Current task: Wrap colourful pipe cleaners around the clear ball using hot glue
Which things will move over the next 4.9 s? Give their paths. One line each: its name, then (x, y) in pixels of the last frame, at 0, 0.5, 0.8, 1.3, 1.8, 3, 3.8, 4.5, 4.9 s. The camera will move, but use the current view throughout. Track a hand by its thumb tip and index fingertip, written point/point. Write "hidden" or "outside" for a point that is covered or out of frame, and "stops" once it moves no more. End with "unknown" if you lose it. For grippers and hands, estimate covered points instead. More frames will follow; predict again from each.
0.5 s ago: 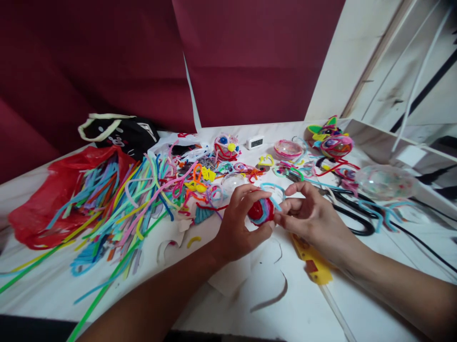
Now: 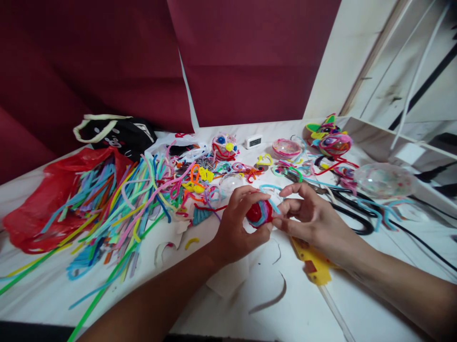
clear ball wrapped in red and blue pipe cleaners: (261, 213) (263, 216) (264, 217) (264, 217) (263, 218) (262, 219) (262, 221) stops
left hand: (266, 223)/(270, 200) (270, 228)/(274, 203) (271, 228)/(275, 204) (272, 228)/(276, 205) (270, 228)/(276, 205) (270, 227)/(275, 208) stops
right hand: (274, 226)/(285, 197) (277, 214)/(285, 195) (280, 212)/(286, 195) (276, 220)/(284, 198) (276, 219)/(286, 197) (273, 224)/(288, 202) stops

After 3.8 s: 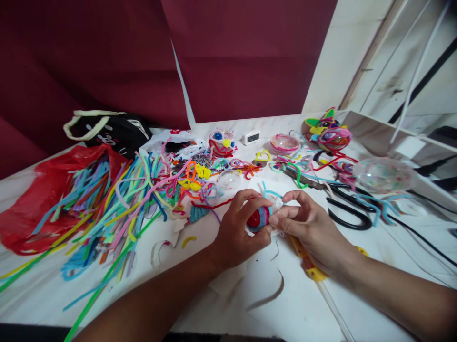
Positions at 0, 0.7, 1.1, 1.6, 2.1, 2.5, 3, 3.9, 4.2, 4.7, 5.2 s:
clear ball wrapped in red and blue pipe cleaners: (258, 219) (259, 221) (259, 221) (260, 221) (261, 224) (261, 223) (264, 226) (260, 217) (259, 218) (260, 219) (262, 221)
left hand: (266, 226)/(272, 207) (264, 228)/(275, 208) (263, 229)/(273, 207) (263, 230)/(273, 207) (265, 233)/(275, 211) (264, 232)/(274, 210) (267, 235)/(278, 214) (265, 229)/(269, 206) (263, 228)/(267, 206) (263, 229)/(269, 207) (265, 230)/(274, 208)
right hand: (269, 221)/(286, 201) (272, 220)/(286, 199) (272, 221)/(287, 198) (271, 222)/(286, 199) (272, 222)/(287, 197) (273, 226)/(287, 197) (277, 219)/(287, 195) (272, 225)/(282, 193) (273, 226)/(282, 193) (274, 229)/(283, 195) (275, 230)/(283, 195)

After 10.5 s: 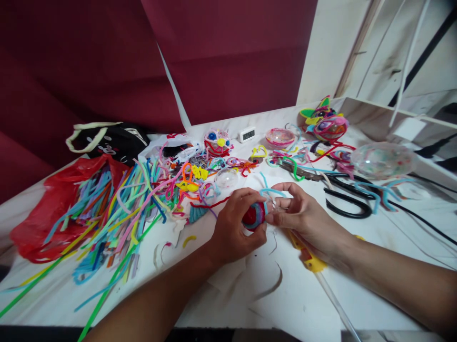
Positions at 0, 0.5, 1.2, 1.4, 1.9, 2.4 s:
clear ball wrapped in red and blue pipe cleaners: (254, 214) (254, 212) (255, 208) (255, 206) (252, 202) (245, 199)
light blue pipe cleaner: (268, 190) (268, 189) (270, 187) (271, 186) (271, 184) (268, 180)
left hand: (261, 223)/(267, 201) (260, 224)/(266, 198) (265, 223)/(262, 194) (268, 220)/(258, 193) (262, 215)/(250, 190) (253, 214)/(245, 185)
right hand: (266, 224)/(275, 190) (267, 223)/(275, 191) (268, 220)/(279, 189) (268, 218)/(278, 186) (269, 213)/(278, 185) (270, 194)/(274, 183)

